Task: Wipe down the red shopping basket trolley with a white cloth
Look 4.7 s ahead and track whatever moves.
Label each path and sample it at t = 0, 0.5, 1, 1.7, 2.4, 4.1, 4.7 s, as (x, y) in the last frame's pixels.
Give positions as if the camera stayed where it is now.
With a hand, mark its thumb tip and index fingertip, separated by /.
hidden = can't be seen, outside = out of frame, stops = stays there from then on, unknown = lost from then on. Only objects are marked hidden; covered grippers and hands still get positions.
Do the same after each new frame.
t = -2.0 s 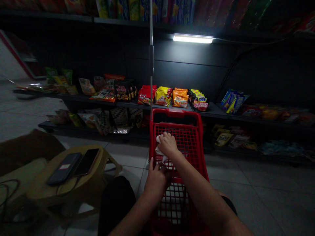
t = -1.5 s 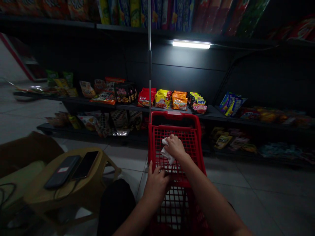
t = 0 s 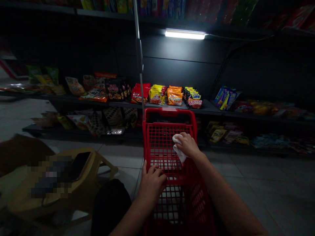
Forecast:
white cloth: (179, 148) (185, 149) (189, 148) (193, 151) (151, 143) (169, 146) (168, 152)
right hand: (177, 144)/(175, 139) (184, 142)/(183, 140) (188, 142)/(187, 139) (192, 144)/(190, 142) (150, 148)/(150, 141) (169, 136)/(168, 133) (166, 145)/(164, 141)

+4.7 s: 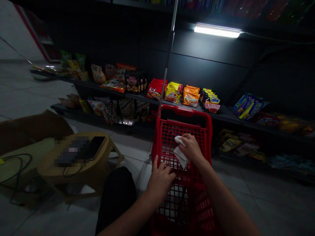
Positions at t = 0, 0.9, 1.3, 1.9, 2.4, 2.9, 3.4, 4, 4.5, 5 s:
white cloth: (180, 152) (188, 153) (193, 152) (195, 157) (201, 156) (206, 156) (165, 145) (181, 150) (183, 153) (187, 157)
right hand: (179, 144)/(176, 140) (187, 144)/(184, 140) (192, 144)/(189, 141) (196, 149)/(192, 144) (201, 146)/(199, 145) (202, 146)/(200, 144) (167, 149)/(165, 144) (178, 144)/(174, 141) (179, 146)/(176, 143) (185, 148)/(181, 144)

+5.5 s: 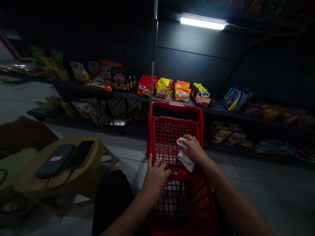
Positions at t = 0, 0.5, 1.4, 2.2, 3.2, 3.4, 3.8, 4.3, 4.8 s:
white cloth: (185, 155) (185, 157) (195, 157) (195, 151) (167, 154) (175, 154) (174, 155) (181, 159) (183, 160)
right hand: (184, 147)/(178, 142) (187, 148)/(182, 142) (197, 149)/(191, 144) (194, 142)/(190, 137) (165, 146)/(163, 144) (172, 144)/(168, 142) (172, 146)/(169, 143) (182, 151)/(177, 144) (182, 151)/(178, 145)

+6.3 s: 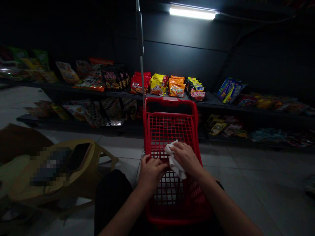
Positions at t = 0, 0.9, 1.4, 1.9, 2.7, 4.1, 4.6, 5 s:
white cloth: (174, 159) (168, 157) (164, 154) (175, 153) (175, 155) (163, 148) (157, 147) (184, 155)
right hand: (178, 153)/(172, 149) (172, 158)/(163, 153) (168, 161)/(160, 160) (178, 160)/(173, 155) (178, 159)/(172, 154) (165, 152)/(160, 148) (160, 152)/(155, 150) (187, 156)/(182, 153)

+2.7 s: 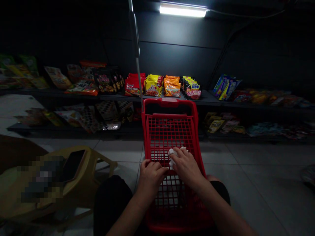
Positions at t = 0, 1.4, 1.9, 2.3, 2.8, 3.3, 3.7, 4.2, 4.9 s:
white cloth: (173, 157) (160, 151) (155, 151) (182, 157) (191, 159) (194, 157) (196, 159) (189, 155) (179, 155)
right hand: (176, 161)/(170, 157) (163, 154)/(158, 151) (158, 155)/(152, 153) (186, 157)/(180, 155) (193, 158)/(188, 156) (197, 158)/(192, 155) (199, 158)/(193, 156) (192, 156)/(188, 151) (181, 157)/(177, 156)

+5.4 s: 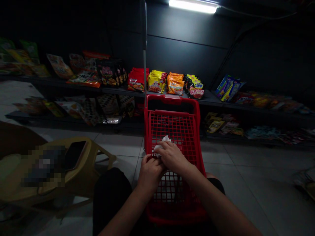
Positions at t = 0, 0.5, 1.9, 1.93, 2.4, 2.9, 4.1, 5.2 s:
white cloth: (160, 148) (157, 149) (178, 157) (180, 157) (188, 157) (190, 158) (176, 156) (173, 160)
right hand: (161, 154)/(156, 152) (159, 152)/(155, 153) (180, 154)/(174, 153) (181, 153)/(176, 153) (186, 152)/(181, 152) (191, 155)/(185, 153) (179, 163)/(171, 157) (182, 170)/(170, 158)

